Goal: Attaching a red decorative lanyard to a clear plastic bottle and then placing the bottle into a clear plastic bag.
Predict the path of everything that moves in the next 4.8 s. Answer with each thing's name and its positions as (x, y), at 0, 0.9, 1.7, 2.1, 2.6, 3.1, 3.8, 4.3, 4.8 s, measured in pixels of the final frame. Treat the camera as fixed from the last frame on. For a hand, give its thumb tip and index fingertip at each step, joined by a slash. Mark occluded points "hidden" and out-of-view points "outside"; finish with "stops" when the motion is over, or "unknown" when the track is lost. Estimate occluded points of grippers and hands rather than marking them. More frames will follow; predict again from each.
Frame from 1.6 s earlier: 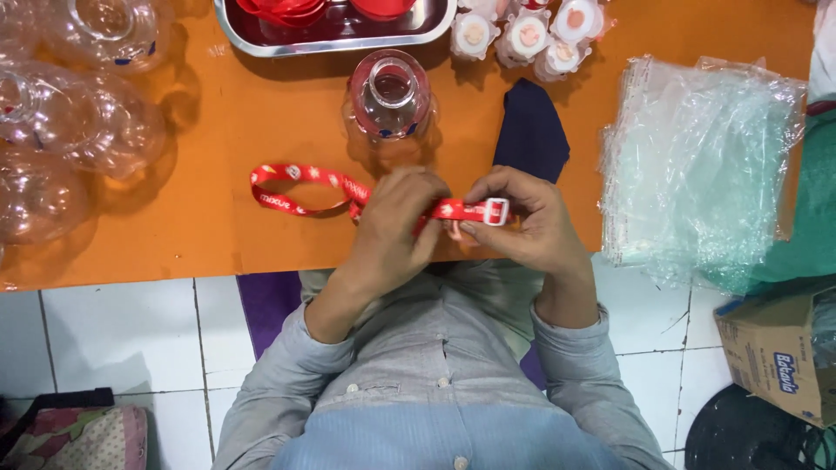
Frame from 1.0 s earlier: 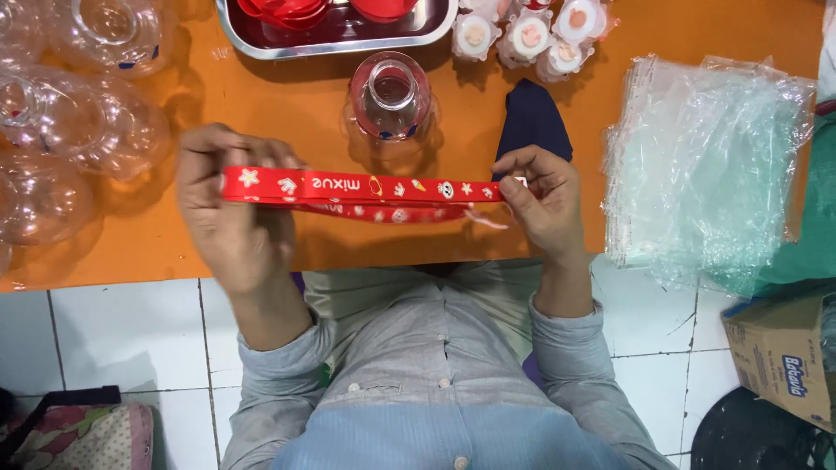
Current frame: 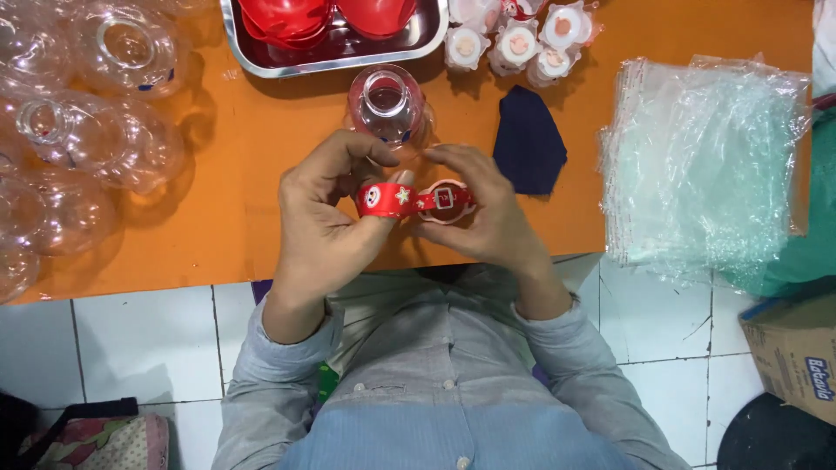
red printed lanyard with pink ring: (411, 201) (417, 235) (423, 241) (419, 246) (399, 205) (387, 183) (396, 180) stops
clear plastic bottle with red base: (387, 107) (387, 107) (387, 107) (387, 107) (387, 107) (382, 105) (393, 127) stops
left hand: (410, 175)/(399, 158) (350, 260)/(356, 239) (414, 211)/(409, 203) (425, 209)/(416, 199) (381, 145)/(367, 147) (369, 107)/(365, 118) (353, 105)/(365, 100) (361, 95)/(367, 121) (357, 108)/(358, 136)
right hand: (408, 228)/(427, 156) (516, 221)/(511, 218) (453, 219)/(456, 195) (447, 195)/(453, 190) (412, 153)/(424, 160) (396, 111)/(407, 120) (412, 84)/(415, 102) (426, 83)/(436, 100) (433, 94)/(432, 103)

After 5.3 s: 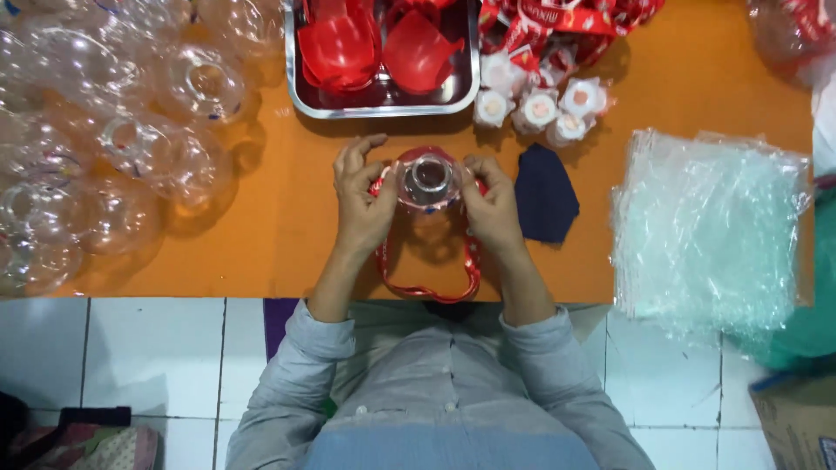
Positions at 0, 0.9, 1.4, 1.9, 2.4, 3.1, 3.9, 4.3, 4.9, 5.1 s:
red printed lanyard with pink ring: (427, 230) (428, 229) (428, 231) (430, 230) (448, 231) (437, 230) (408, 238) (415, 237) (429, 225) (428, 215)
clear plastic bottle with red base: (427, 181) (429, 193) (438, 193) (437, 191) (437, 194) (442, 196) (439, 192) (441, 194) (447, 193) (458, 191)
left hand: (396, 171)/(390, 189) (389, 176)/(396, 198) (397, 180)/(395, 200) (430, 223)/(402, 159) (470, 232)/(437, 155) (432, 245)/(417, 159) (416, 190)/(417, 204) (414, 187)/(414, 201) (352, 211)/(345, 173) (332, 205)/(322, 170)
right hand: (464, 164)/(464, 178) (417, 239)/(463, 144) (418, 229)/(445, 155) (452, 239)/(478, 155) (503, 199)/(484, 201) (420, 229)/(457, 152) (428, 209)/(444, 158) (438, 208)/(444, 159) (524, 209)/(525, 174) (537, 203)/(545, 174)

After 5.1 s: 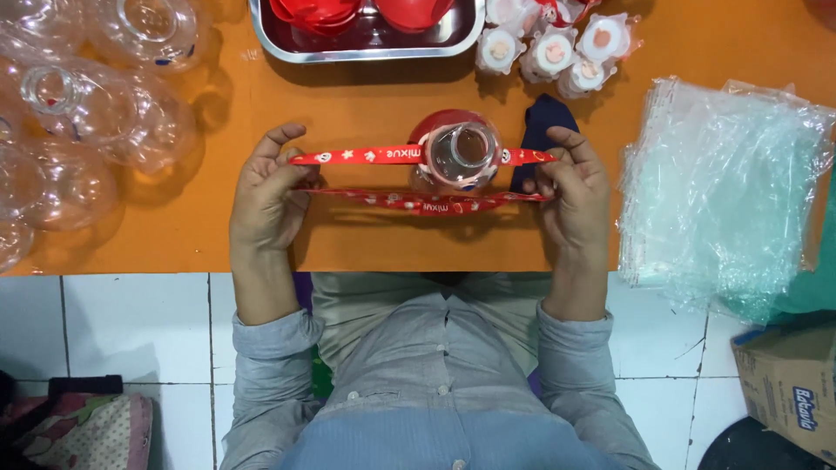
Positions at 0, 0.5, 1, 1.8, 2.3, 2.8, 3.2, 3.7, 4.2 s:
red printed lanyard with pink ring: (421, 180) (420, 186) (422, 180) (425, 159) (440, 158) (435, 182) (438, 187) (440, 187) (467, 138)
left hand: (311, 170)/(297, 128) (324, 173)/(327, 129) (311, 184)/(298, 128) (297, 101)/(312, 71) (372, 60)/(386, 60) (323, 191)/(315, 143) (406, 231)/(417, 210) (410, 234)/(402, 209) (368, 155)/(388, 138)
right hand: (542, 165)/(552, 133) (528, 171)/(530, 144) (568, 167)/(552, 138) (559, 146)/(567, 115) (556, 96)/(555, 82) (547, 172)/(551, 148) (480, 221)/(485, 196) (503, 216)/(497, 212) (578, 137)/(577, 130)

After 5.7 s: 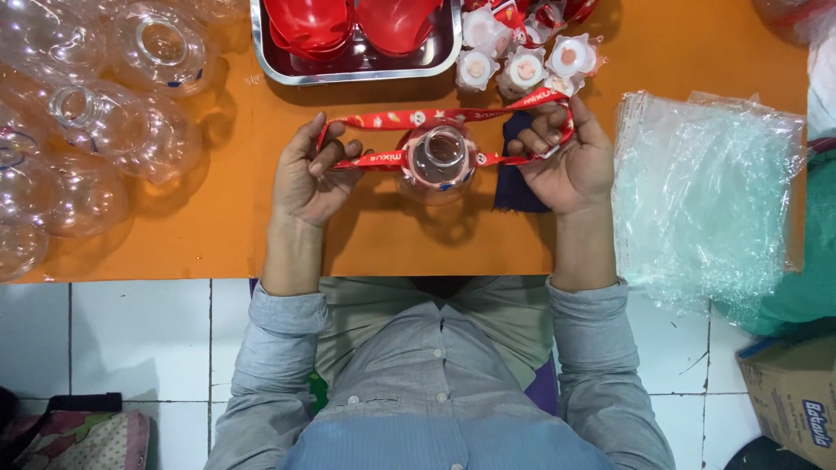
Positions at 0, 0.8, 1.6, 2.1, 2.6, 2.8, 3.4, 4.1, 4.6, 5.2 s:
red printed lanyard with pink ring: (441, 131) (437, 130) (446, 136) (441, 138) (438, 172) (440, 181) (436, 193) (432, 191) (426, 192) (400, 173)
clear plastic bottle with red base: (438, 158) (440, 160) (445, 164) (448, 162) (452, 178) (449, 179) (440, 173) (436, 173) stops
left hand: (318, 119)/(339, 127) (316, 127)/(314, 135) (341, 138)/(342, 136) (325, 126)/(335, 123) (336, 193)/(343, 178) (377, 230)/(376, 201) (432, 240)/(399, 218) (421, 233)/(425, 242) (408, 234)/(399, 250) (335, 222)/(325, 217)
right hand: (577, 101)/(553, 118) (557, 132)/(547, 122) (551, 136)/(548, 136) (576, 117)/(565, 129) (570, 187)/(560, 186) (535, 220)/(530, 216) (445, 225)/(455, 215) (440, 228)/(443, 220) (435, 232)/(441, 222) (449, 226)/(454, 219)

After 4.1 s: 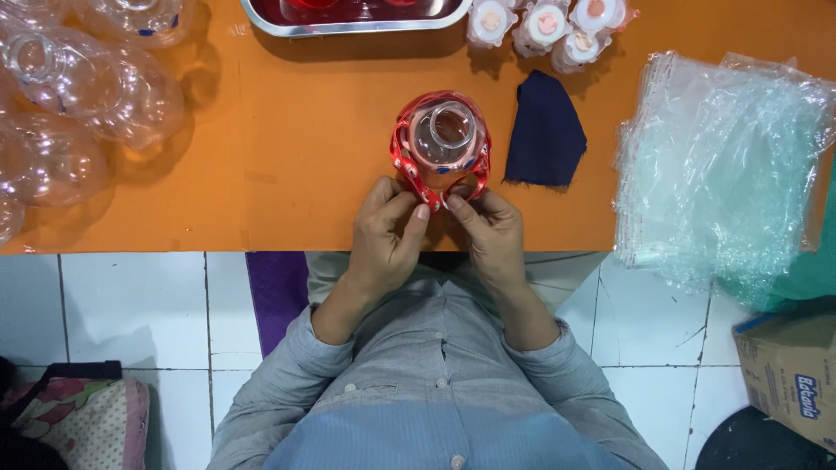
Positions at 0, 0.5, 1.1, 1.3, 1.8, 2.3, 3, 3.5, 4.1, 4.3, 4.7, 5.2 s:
red printed lanyard with pink ring: (439, 157) (431, 157) (403, 135) (396, 138) (393, 139) (392, 139) (390, 154) (387, 163) (381, 174) (381, 177) (389, 175) (409, 194)
clear plastic bottle with red base: (443, 137) (441, 136) (438, 136) (431, 136) (431, 138) (426, 139) (419, 148) (415, 155) (412, 161) (413, 164) (415, 162) (409, 170)
left hand: (426, 203)/(430, 213) (412, 205)/(401, 221) (331, 190)/(321, 184) (323, 190)/(303, 172) (315, 168)/(308, 176) (294, 190)/(305, 176) (327, 215)/(325, 208) (325, 218)/(321, 216) (356, 262)/(346, 266) (357, 267)/(345, 270) (377, 255)/(376, 252) (421, 257)/(436, 243)
right hand: (446, 198)/(449, 189) (440, 202)/(446, 191) (455, 195)/(461, 188) (457, 194)/(463, 187) (462, 191)/(467, 186) (463, 193)/(468, 186) (462, 190)/(466, 186) (464, 190)/(468, 187) (465, 194)/(467, 192) (467, 194)/(467, 191) (458, 200)/(463, 195) (445, 212)/(452, 196)

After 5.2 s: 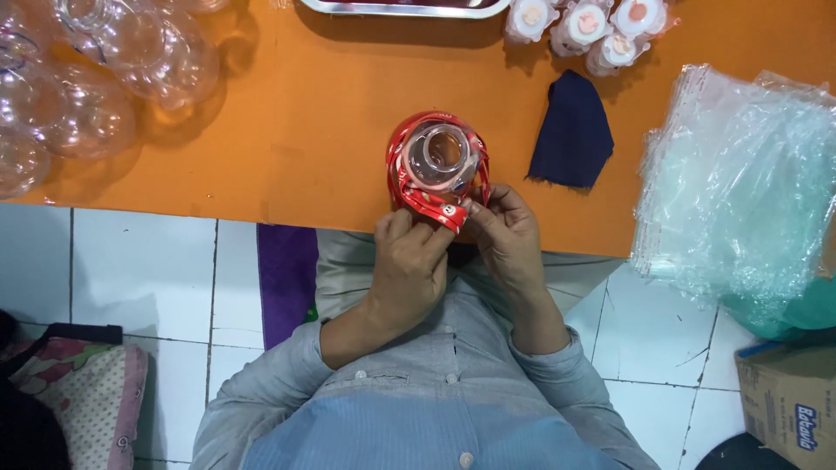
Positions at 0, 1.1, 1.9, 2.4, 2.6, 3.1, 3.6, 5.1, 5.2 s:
red printed lanyard with pink ring: (435, 180) (431, 174) (434, 168) (434, 171) (435, 169) (437, 168) (440, 164) (437, 156) (438, 157)
clear plastic bottle with red base: (438, 157) (434, 150) (436, 142) (436, 145) (436, 143) (438, 142) (441, 141) (445, 137) (446, 135)
left hand: (442, 244)/(459, 231) (446, 225)/(449, 212) (437, 216)/(438, 206) (436, 221)/(442, 202) (439, 217)/(442, 199) (437, 211)/(444, 198) (449, 220)/(446, 195) (438, 205)/(446, 205) (438, 211)/(438, 200)
right hand: (468, 202)/(476, 188) (456, 223)/(458, 195) (450, 222)/(468, 202) (452, 221)/(451, 210) (453, 222)/(455, 204) (446, 218)/(448, 213) (451, 205)/(454, 205) (456, 187)/(459, 194) (460, 190)/(465, 192)

